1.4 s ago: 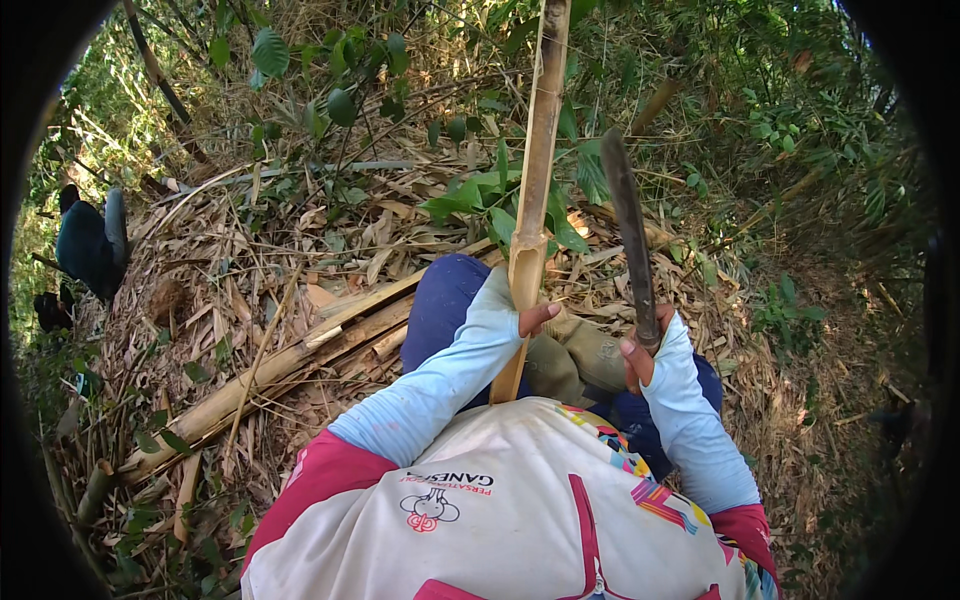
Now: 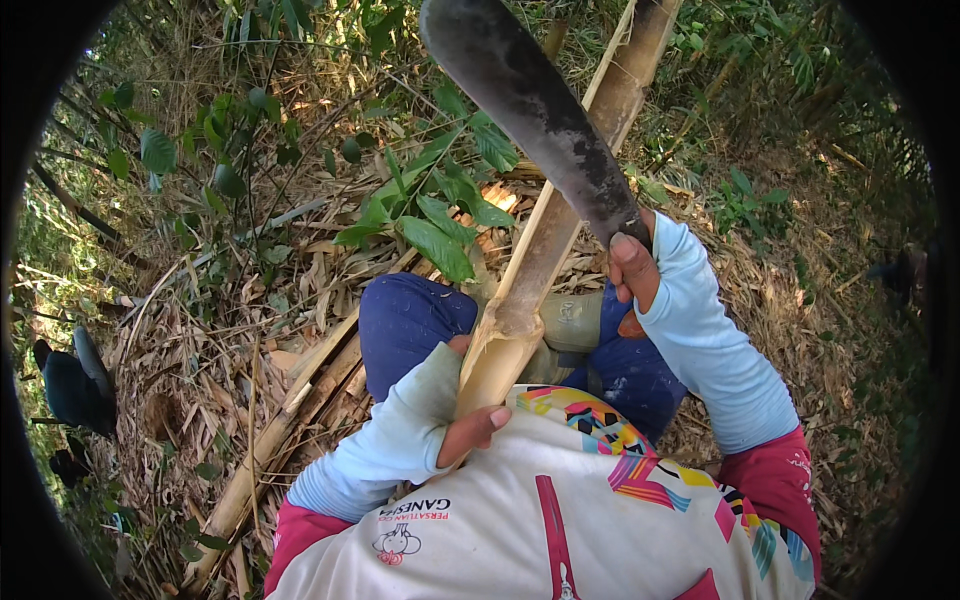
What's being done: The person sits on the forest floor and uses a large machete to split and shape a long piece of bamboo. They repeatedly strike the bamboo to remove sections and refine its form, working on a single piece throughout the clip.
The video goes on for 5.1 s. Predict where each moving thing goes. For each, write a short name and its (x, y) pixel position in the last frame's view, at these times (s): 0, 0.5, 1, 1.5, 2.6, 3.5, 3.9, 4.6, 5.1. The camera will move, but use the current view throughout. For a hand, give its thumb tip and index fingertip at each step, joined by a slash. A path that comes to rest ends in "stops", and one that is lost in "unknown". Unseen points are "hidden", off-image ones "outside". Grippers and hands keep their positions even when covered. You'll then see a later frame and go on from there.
large dark machete: (552, 132) (559, 140) (540, 162) (551, 126) (479, 231) (478, 231) (540, 147) (599, 72) (600, 80)
long split bamboo piece: (557, 222) (565, 234) (564, 246) (561, 233) (566, 214) (573, 216) (571, 241) (589, 190) (594, 197)
right hand: (624, 217)/(613, 229) (630, 229)/(628, 242) (629, 239)/(636, 267) (611, 244)/(619, 257) (579, 298)/(596, 293) (584, 298)/(594, 289) (622, 247)/(627, 255) (647, 193)/(658, 228) (658, 195)/(659, 220)

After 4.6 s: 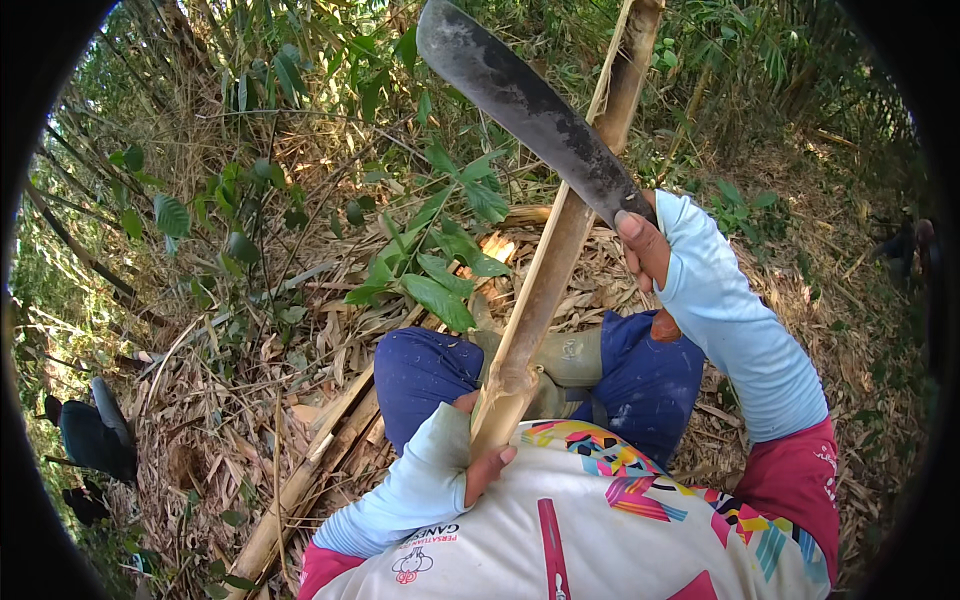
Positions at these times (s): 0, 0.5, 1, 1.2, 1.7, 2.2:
large dark machete: (554, 130) (557, 136) (546, 143) (490, 216) (469, 287) (518, 176)
long split bamboo piece: (564, 237) (570, 242) (562, 246) (543, 263) (550, 243) (544, 266)
right hand: (607, 235)/(627, 262) (619, 234)/(628, 255) (608, 245)/(623, 271) (590, 269)/(618, 285) (570, 315)/(601, 316) (580, 277)/(594, 294)

